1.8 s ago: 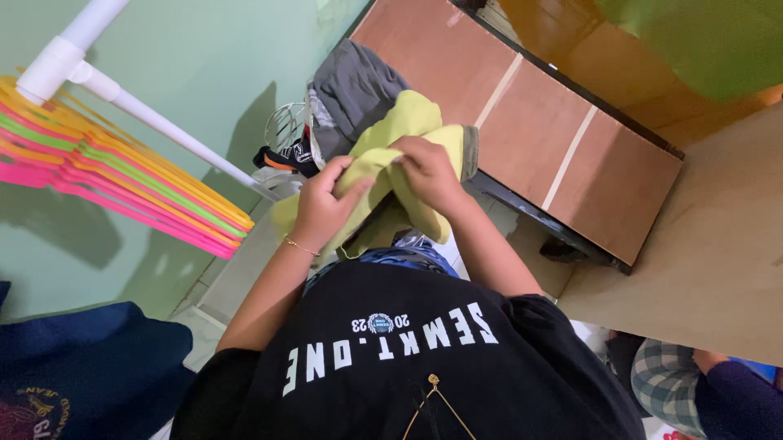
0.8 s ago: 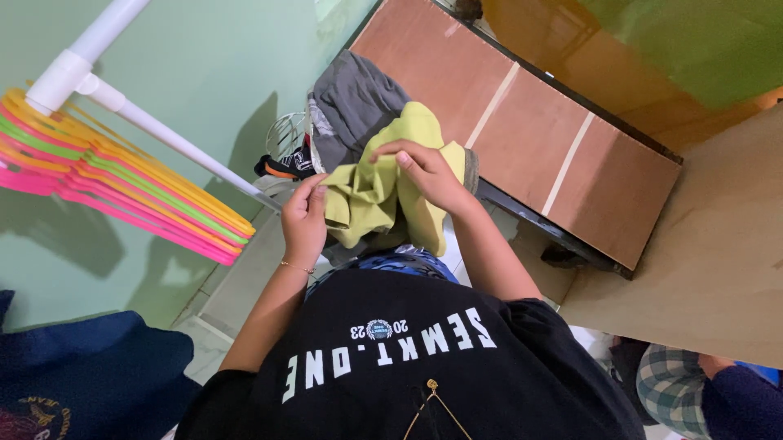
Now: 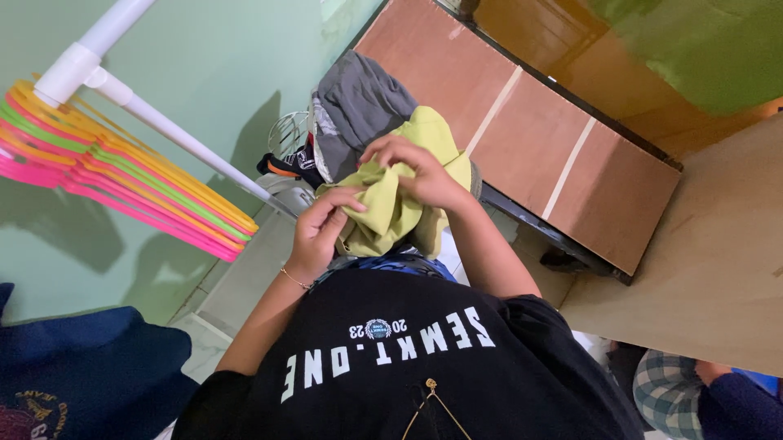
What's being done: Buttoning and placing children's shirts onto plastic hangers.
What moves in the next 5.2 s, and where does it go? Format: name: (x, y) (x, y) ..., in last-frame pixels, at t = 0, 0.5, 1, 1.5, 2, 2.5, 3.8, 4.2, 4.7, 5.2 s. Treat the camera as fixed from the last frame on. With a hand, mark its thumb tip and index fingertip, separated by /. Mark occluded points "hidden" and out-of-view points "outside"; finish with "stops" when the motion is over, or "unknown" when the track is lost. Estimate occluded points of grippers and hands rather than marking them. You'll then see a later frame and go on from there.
lime green and gray child's shirt: (394, 189) (393, 194) (388, 202) (381, 194) (388, 216) (384, 223) (390, 204) (388, 206) (371, 193) (374, 184)
left hand: (347, 208)/(360, 209) (360, 216)/(370, 214) (330, 233)/(337, 215) (307, 211)/(345, 195) (343, 207)/(355, 199) (322, 223)/(338, 211) (348, 201)/(339, 157) (352, 181)/(357, 176) (293, 156)/(304, 127) (259, 167)/(265, 133)
right hand: (390, 180)/(385, 173) (395, 178)/(400, 161) (394, 199)/(382, 187) (418, 144)/(409, 149) (371, 217)/(381, 197) (390, 241)/(369, 212) (428, 131)/(429, 128) (373, 181)/(376, 118) (417, 192)/(420, 172) (468, 181)/(474, 163)

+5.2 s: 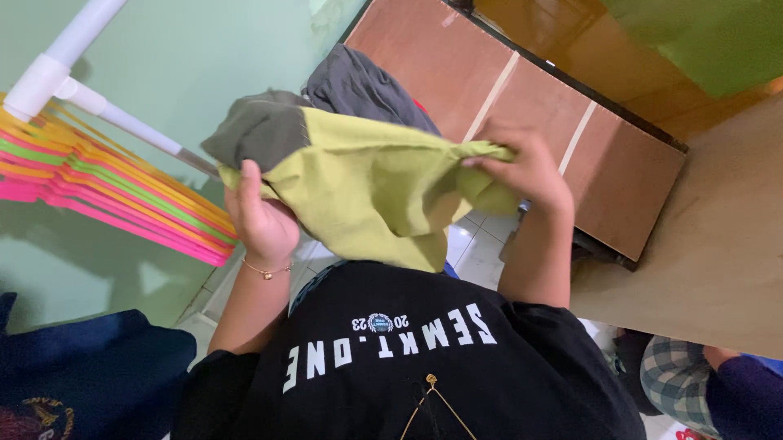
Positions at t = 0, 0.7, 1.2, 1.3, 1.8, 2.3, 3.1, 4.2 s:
lime green and gray child's shirt: (367, 177) (390, 194) (378, 192) (383, 186) (409, 190) (447, 174) (443, 151) (394, 218)
left hand: (247, 165)/(252, 129) (362, 165)/(336, 107) (328, 123)/(357, 124) (356, 143)/(374, 123) (375, 186)/(390, 145) (390, 231)/(410, 205) (329, 129)/(318, 134) (399, 220)/(387, 207)
right hand: (463, 171)/(468, 152) (434, 174)/(435, 165) (409, 205)/(396, 144) (394, 197)/(386, 144) (460, 123)/(437, 142) (533, 117)/(507, 126) (596, 101)/(581, 101) (415, 180)/(402, 166)

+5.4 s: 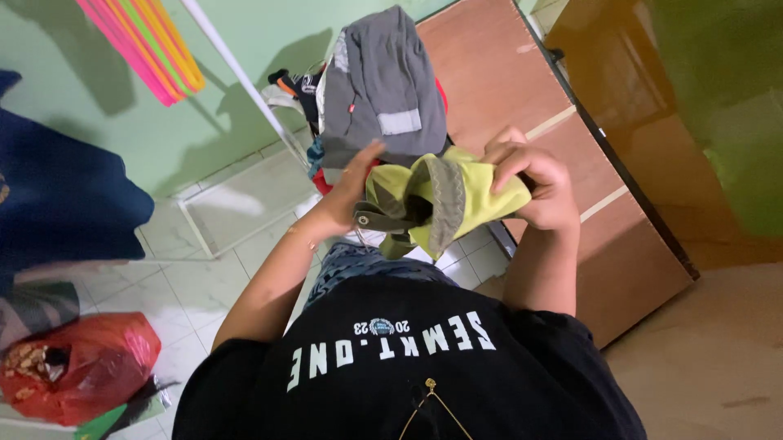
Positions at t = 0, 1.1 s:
lime green and gray child's shirt: (438, 202) (393, 215)
left hand: (388, 216)/(384, 157) (248, 222)/(262, 194)
right hand: (490, 202)/(500, 187) (555, 191)/(535, 179)

